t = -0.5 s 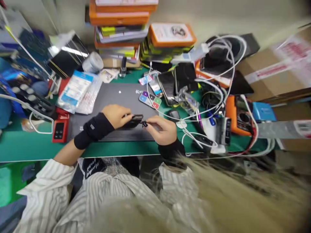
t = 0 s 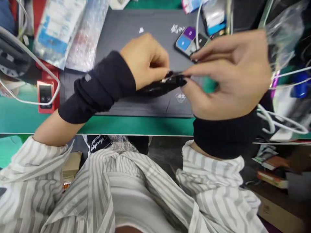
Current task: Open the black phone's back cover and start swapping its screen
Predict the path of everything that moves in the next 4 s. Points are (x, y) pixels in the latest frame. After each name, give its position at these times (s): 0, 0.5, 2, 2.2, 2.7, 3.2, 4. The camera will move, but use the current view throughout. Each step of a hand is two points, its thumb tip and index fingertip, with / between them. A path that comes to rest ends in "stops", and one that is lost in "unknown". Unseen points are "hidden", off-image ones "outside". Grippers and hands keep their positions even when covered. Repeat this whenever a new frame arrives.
black phone: (158, 86) hidden (150, 91) (150, 89) (141, 94) (143, 93) (144, 92)
thin metal pry pick: hidden hidden (160, 76) (158, 76) (156, 79) (167, 70) (173, 71)
double-edge razor blade: (178, 76) (163, 84) (154, 30) stops
right hand: (178, 85)/(178, 78) (174, 85)/(169, 78) (172, 39)/(181, 22) (161, 78)/(161, 76) (154, 84)/(167, 84) (158, 80)/(171, 82) (165, 85)/(185, 79)

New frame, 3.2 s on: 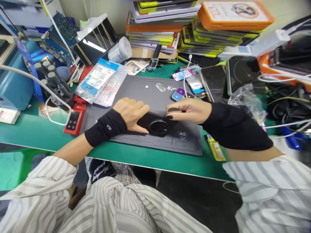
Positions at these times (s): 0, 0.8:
right hand: (166, 116)/(176, 119) (172, 120)/(188, 118)

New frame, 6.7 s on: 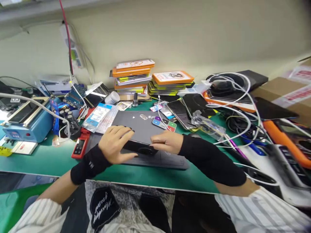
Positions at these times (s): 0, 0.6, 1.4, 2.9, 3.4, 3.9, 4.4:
black phone: (136, 147) (139, 151) (142, 150) hidden (129, 139) (129, 143) (128, 148)
thin metal pry pick: hidden hidden (163, 146) hidden hidden hidden (136, 125)
yellow squeeze bottle: (5, 151) (5, 151) (5, 151) (5, 151) outside (146, 136) (162, 128)
right hand: (151, 147)/(161, 148) (151, 151)/(163, 153) (158, 160)/(167, 149) (8, 179)/(10, 173) outside (134, 141)/(135, 131) (157, 131)/(157, 123)

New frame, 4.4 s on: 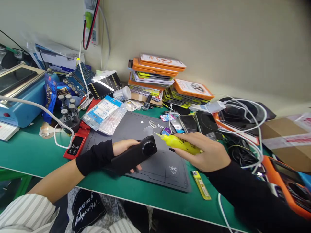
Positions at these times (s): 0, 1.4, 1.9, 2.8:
black phone: (132, 157) (132, 156) (131, 153) (144, 170)
thin metal pry pick: (148, 131) (143, 131) (149, 143) (161, 169)
yellow squeeze bottle: (181, 144) (156, 115) stops
left hand: (141, 146)/(145, 155) (137, 140)/(141, 164) (137, 155)/(142, 150) (137, 166)/(149, 164)
right hand: (174, 146)/(174, 136) (155, 118)/(160, 112) (162, 124)/(166, 118) (163, 170)/(165, 174)

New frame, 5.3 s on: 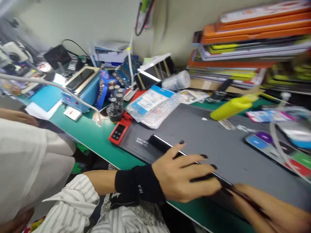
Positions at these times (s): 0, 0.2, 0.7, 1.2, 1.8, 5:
black phone: (187, 162) (184, 155) (186, 153) (187, 155) (187, 155) (232, 160)
left hand: (209, 193)/(216, 181) (199, 182)/(215, 175) (206, 183)/(215, 172) (213, 189)/(219, 175) (215, 190)/(217, 173) (254, 205)/(255, 187)
right hand: (231, 192)/(223, 190) (236, 187)/(232, 190) (244, 185)/(238, 188) (241, 187)/(239, 188) (234, 182)/(245, 199) (239, 187)/(234, 180)

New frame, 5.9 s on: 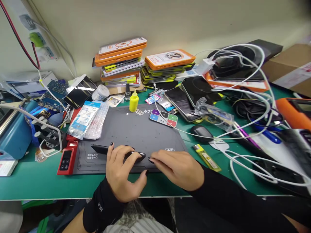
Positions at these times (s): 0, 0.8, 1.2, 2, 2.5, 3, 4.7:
right hand: (154, 157)/(153, 160) (161, 154)/(157, 157) (157, 158)/(158, 160) (155, 156)/(156, 158) (154, 156)/(155, 159) (154, 158)/(154, 158) (149, 158)/(145, 159)

